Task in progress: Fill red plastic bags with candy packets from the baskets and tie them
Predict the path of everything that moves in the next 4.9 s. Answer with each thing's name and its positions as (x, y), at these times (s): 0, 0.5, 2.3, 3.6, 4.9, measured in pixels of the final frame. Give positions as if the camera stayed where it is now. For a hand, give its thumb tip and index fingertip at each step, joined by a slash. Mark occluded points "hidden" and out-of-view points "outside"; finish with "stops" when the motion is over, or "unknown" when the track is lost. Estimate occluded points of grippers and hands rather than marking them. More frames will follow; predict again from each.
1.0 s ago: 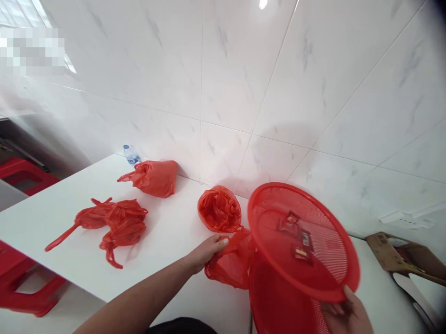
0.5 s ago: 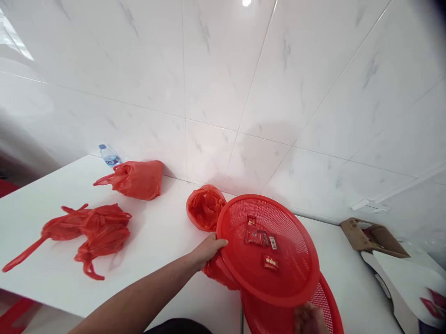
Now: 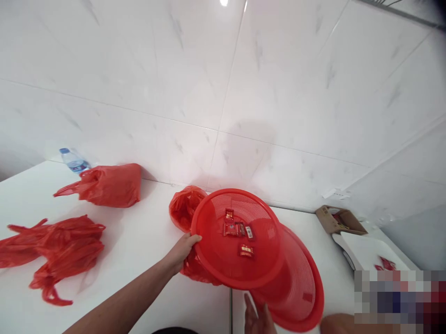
red plastic mesh basket: (237, 238) (241, 258) (273, 276) stops
red plastic mesh basket: (307, 253) (322, 241) stops
red plastic bag: (197, 269) (197, 269) (190, 265) stops
handful of red candy packets: (245, 239) (245, 239) hidden (189, 264) (189, 264)
red candy packet: (231, 229) (231, 229) (231, 229) (231, 229) (207, 255)
left hand: (205, 237)/(206, 238) (209, 251)/(212, 249) (174, 251)/(172, 234) (177, 253)/(178, 243) (175, 247)/(176, 234)

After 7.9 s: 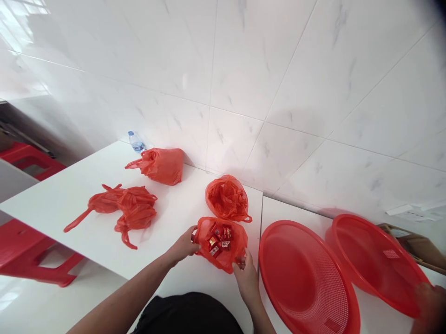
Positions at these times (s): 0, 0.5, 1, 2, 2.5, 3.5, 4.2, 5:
red plastic bag: (221, 244) (218, 242) (217, 223) (209, 234) (216, 222) (210, 237) (217, 236) (218, 237)
left hand: (202, 248)/(202, 228) (198, 237)/(201, 228) (200, 208)/(197, 209) (193, 220)/(200, 211) (200, 206)/(208, 202) (209, 216)/(220, 215) (212, 222)/(213, 223) (215, 226)/(213, 228)
right hand: (236, 261)/(244, 247) (237, 252)/(235, 255) (240, 226)/(237, 225) (238, 233)/(236, 236) (246, 222)/(245, 220) (211, 219)/(209, 218) (224, 217)/(217, 215) (225, 226)/(221, 223)

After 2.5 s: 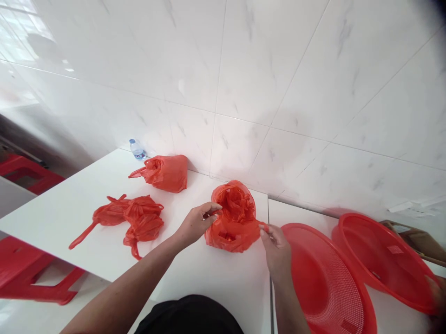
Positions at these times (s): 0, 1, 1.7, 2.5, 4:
red plastic bag: (232, 232) (228, 248) (233, 246) (233, 247) (227, 243)
left hand: (215, 217)/(222, 211) (225, 226)/(236, 225) (226, 231)/(227, 232) (229, 236)/(227, 237) (194, 230)/(195, 232)
right hand: (262, 230)/(260, 228) (226, 228)/(223, 227) (239, 226)/(231, 224) (238, 234)/(234, 232) (258, 246)/(257, 241)

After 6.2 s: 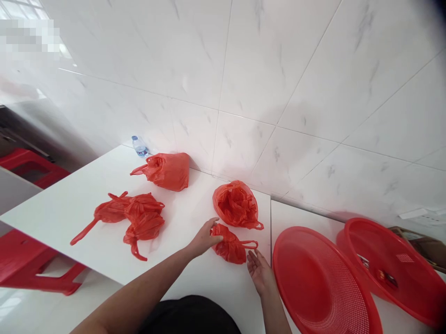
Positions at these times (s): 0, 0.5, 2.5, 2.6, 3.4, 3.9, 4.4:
red plastic bag: (229, 245) (225, 247) (149, 218) (148, 220) (155, 218) stops
left hand: (220, 238)/(219, 220) (219, 253)/(225, 247) (143, 227)/(133, 221) (144, 230)/(130, 222) (198, 266)/(205, 247) (207, 288)/(209, 259) (207, 280)/(211, 257)
right hand: (258, 252)/(255, 250) (239, 264)/(240, 250) (238, 265)/(238, 259) (238, 266)/(237, 260) (255, 275)/(252, 267) (275, 285)/(268, 273) (348, 287)/(345, 280)

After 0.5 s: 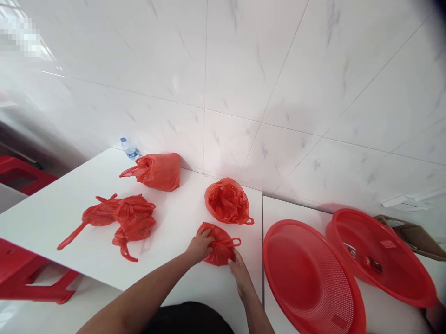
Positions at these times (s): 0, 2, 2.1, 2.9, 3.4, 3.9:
red plastic bag: (218, 244) (141, 219) (139, 221) (147, 219) stops
left hand: (210, 249)/(216, 243) (132, 228)/(122, 222) (133, 231)/(119, 224) (189, 263)/(197, 244) (199, 284)/(201, 256) (199, 276)/(204, 254)
right hand: (229, 258)/(231, 245) (229, 260)/(230, 255) (229, 260)/(229, 255) (244, 267)/(242, 260) (262, 276)/(256, 265) (330, 273)/(328, 267)

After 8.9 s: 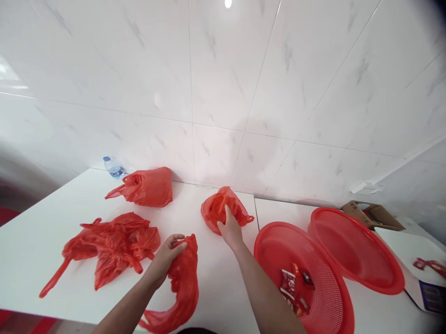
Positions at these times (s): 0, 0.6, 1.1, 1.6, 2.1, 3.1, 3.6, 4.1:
red plastic bag: (181, 283) (225, 262) (218, 249) (222, 259) (220, 267) (207, 272) (216, 274) (222, 265)
left hand: (187, 242)/(185, 239) (215, 250)/(210, 230) (190, 250)/(194, 244) (212, 254)/(213, 252) (206, 251)/(209, 237) (201, 259)/(200, 264) (200, 243)/(201, 244) (203, 252)/(204, 249)
right hand: (221, 220)/(227, 207) (236, 244)/(229, 243) (242, 245)/(238, 248) (236, 245)/(235, 243) (234, 247)/(229, 247) (219, 270)/(213, 265) (260, 274)/(255, 267) (287, 276)/(284, 271)

